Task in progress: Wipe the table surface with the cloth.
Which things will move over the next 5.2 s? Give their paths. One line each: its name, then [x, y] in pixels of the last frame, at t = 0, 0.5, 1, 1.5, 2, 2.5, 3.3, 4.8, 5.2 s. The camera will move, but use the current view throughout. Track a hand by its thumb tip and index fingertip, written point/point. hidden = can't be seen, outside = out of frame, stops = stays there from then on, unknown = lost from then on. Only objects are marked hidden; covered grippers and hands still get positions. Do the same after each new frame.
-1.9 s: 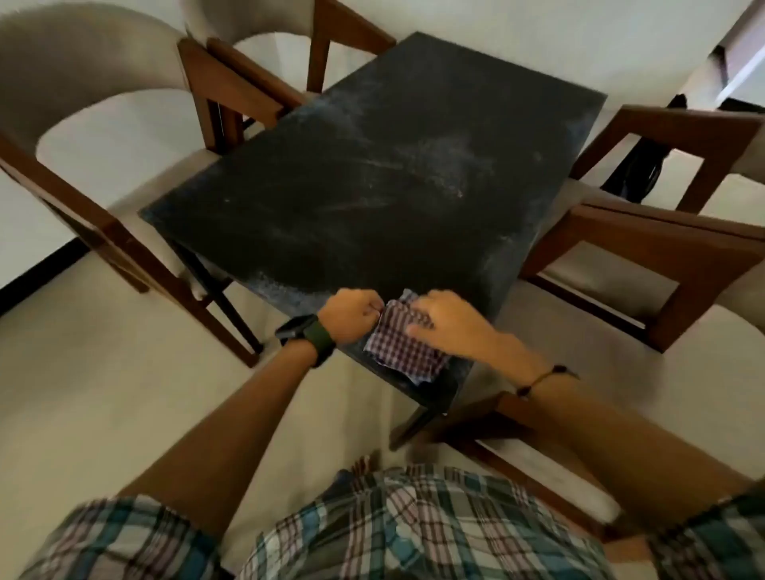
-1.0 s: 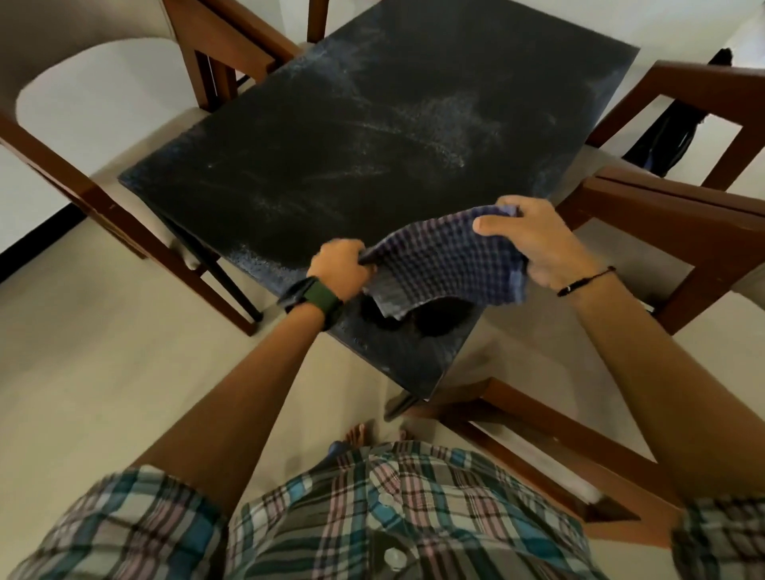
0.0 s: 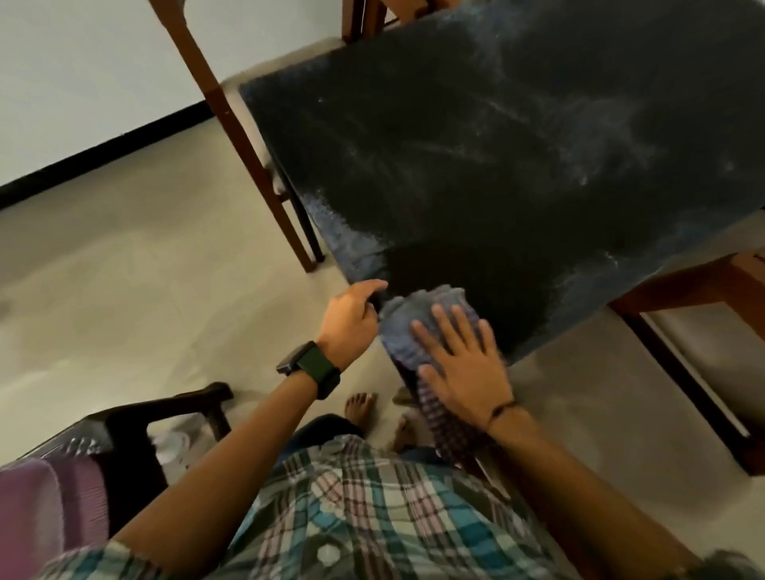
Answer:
blue and purple checkered cloth: [440, 359] [430, 353] [461, 298] [398, 313] [414, 341] [326, 204] [288, 143] [331, 185] [307, 112]
left hand: [366, 300]/[384, 279] [375, 290]/[387, 265] [366, 307]/[383, 279] [360, 314]/[378, 283] [334, 268]/[345, 239] [271, 219]/[286, 192] [233, 168]/[245, 138] [269, 70]/[279, 51] [267, 51]/[282, 42]
right hand: [423, 368]/[419, 324] [392, 356]/[386, 317] [432, 282]/[440, 246] [365, 303]/[361, 268] [383, 333]/[384, 296] [293, 195]/[300, 166] [263, 149]/[273, 113] [305, 178]/[320, 166] [279, 103]/[287, 82]

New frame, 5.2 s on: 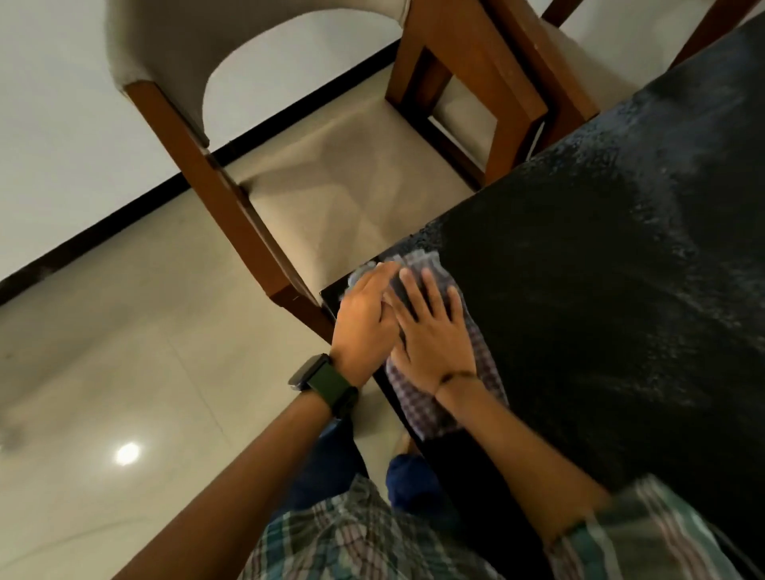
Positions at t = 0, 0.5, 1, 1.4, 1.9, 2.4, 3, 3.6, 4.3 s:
blue and purple checkered cloth: [430, 338] [429, 353] [478, 304] [580, 233] [437, 322] [539, 208] [517, 229] [493, 386] [570, 364]
left hand: [386, 293]/[399, 259] [369, 285]/[387, 255] [414, 274]/[438, 247] [419, 259]/[450, 223] [489, 243]/[515, 216] [475, 215]/[502, 189] [478, 200]/[498, 182] [490, 242]/[521, 223] [536, 272]/[569, 257]
right hand: [391, 330]/[389, 282] [399, 338]/[416, 296] [455, 284]/[470, 240] [556, 214]/[579, 177] [414, 299]/[425, 263] [513, 184]/[541, 152] [497, 206]/[507, 175] [459, 363]/[498, 323] [553, 332]/[597, 312]

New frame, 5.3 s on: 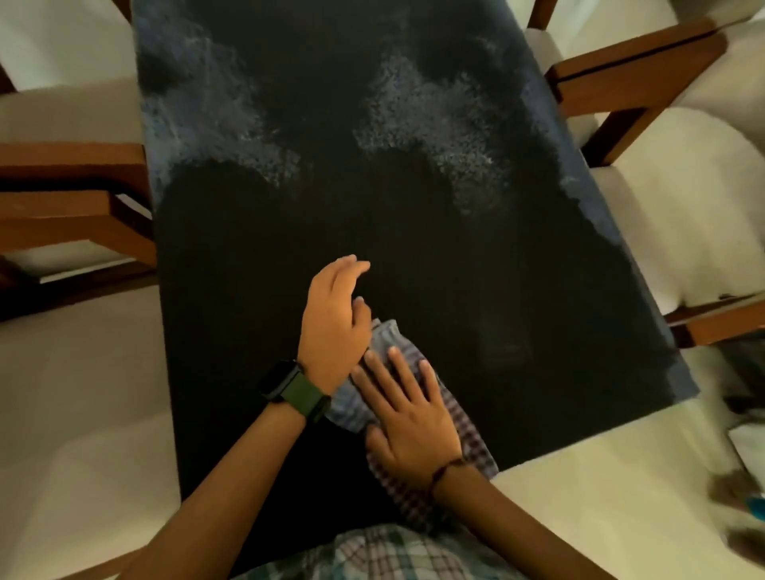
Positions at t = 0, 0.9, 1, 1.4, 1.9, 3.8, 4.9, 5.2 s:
blue and purple checkered cloth: [406, 419] [453, 389] [500, 331] [518, 316] [618, 279] hidden [361, 228] [550, 170]
left hand: [357, 295]/[366, 258] [409, 313]/[421, 279] [409, 317]/[422, 282] [456, 295]/[461, 260] [554, 294]/[562, 261] unknown
right hand: [368, 428]/[357, 368] [410, 377]/[402, 324] [474, 323]/[473, 273] [491, 304]/[497, 259] [602, 264]/[599, 227] unknown

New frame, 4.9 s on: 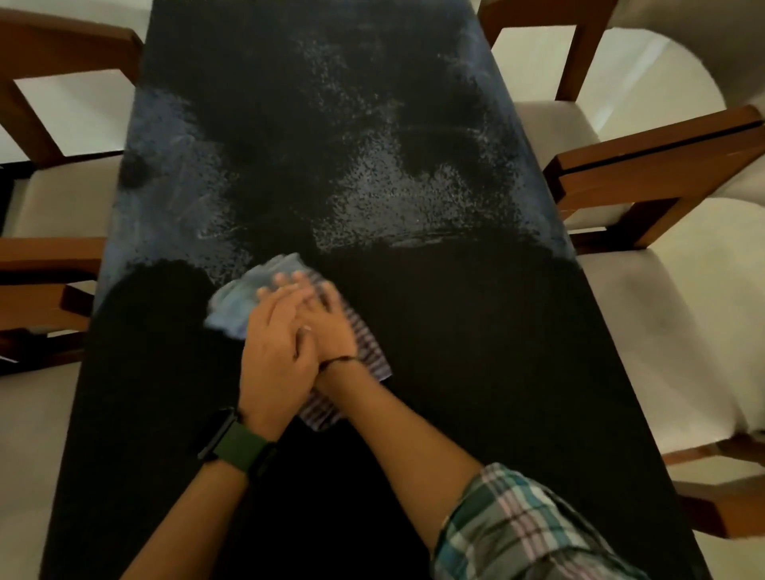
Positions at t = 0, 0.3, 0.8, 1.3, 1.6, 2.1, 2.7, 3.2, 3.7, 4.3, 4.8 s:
blue and purple checkered cloth: [305, 338] [536, 280] [383, 266] [298, 429] [261, 373] [209, 253] [173, 213] [136, 389] [163, 185] [174, 178] [208, 241]
left hand: [291, 312]/[259, 281] [327, 330]/[334, 293] [294, 362]/[294, 319] [221, 404]/[215, 368] [207, 360]/[202, 331] [96, 323]/[123, 302] [48, 288]/[61, 263] [15, 275]/[51, 253] [52, 276]/[88, 260] [101, 204]/[118, 192] [94, 176]/[109, 167]
right hand: [286, 322]/[276, 283] [510, 255]/[525, 225] [343, 254]/[351, 215] [236, 447]/[215, 402] [210, 378]/[205, 322] [163, 252]/[158, 213] [132, 211]/[120, 181] [77, 403]/[93, 387] [117, 179]/[113, 150] [132, 173]/[125, 144] [165, 244]/[161, 203]

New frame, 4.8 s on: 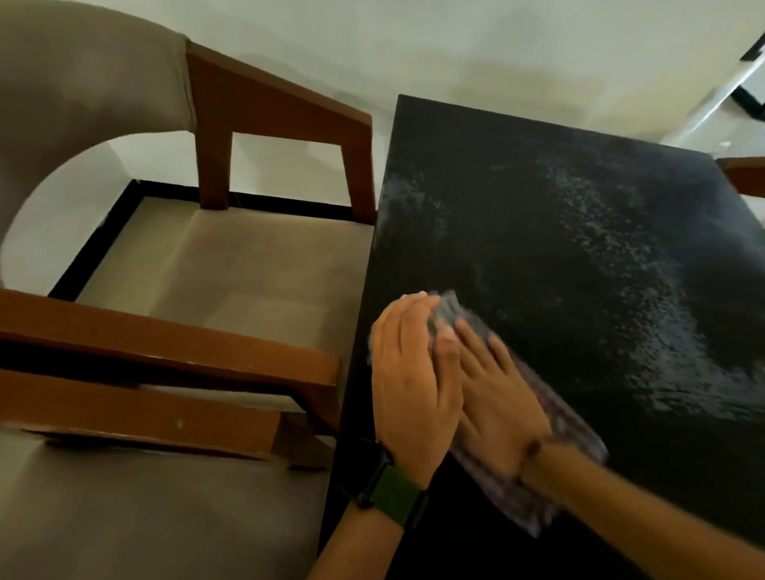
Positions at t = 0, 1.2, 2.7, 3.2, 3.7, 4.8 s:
blue and purple checkered cloth: [490, 407] [540, 352] outside [678, 360] outside outside
left hand: [444, 322]/[435, 300] [555, 358]/[535, 325] [701, 399]/[668, 365] [752, 433]/[714, 398] outside outside/[734, 424]
right hand: [422, 389]/[424, 330] [500, 326]/[491, 284] outside/[651, 503] [645, 333]/[645, 297] [750, 509]/[726, 438] outside

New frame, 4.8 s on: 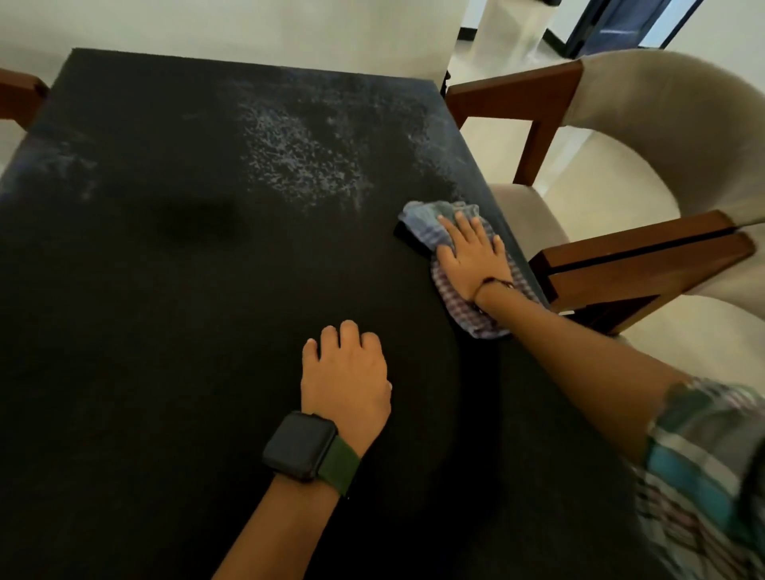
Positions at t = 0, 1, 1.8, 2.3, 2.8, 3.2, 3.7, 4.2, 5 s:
blue and purple checkered cloth: [469, 265] [500, 261] [489, 241] [602, 453] [516, 300] outside [496, 279] [499, 407] [411, 398]
left hand: [390, 374]/[372, 322] [478, 396]/[457, 325] [489, 407]/[480, 338] [495, 411]/[476, 338] [494, 414]/[470, 341] [505, 402]/[473, 346] [445, 434]/[446, 407] [444, 442]/[454, 425] [326, 485]/[361, 496]
right hand: [442, 244]/[444, 215] [476, 242]/[475, 214] [468, 223]/[469, 196] [553, 429]/[550, 371] [494, 285]/[497, 252] outside/[580, 507] [464, 268]/[468, 234] [462, 403]/[433, 354] [367, 396]/[344, 343]

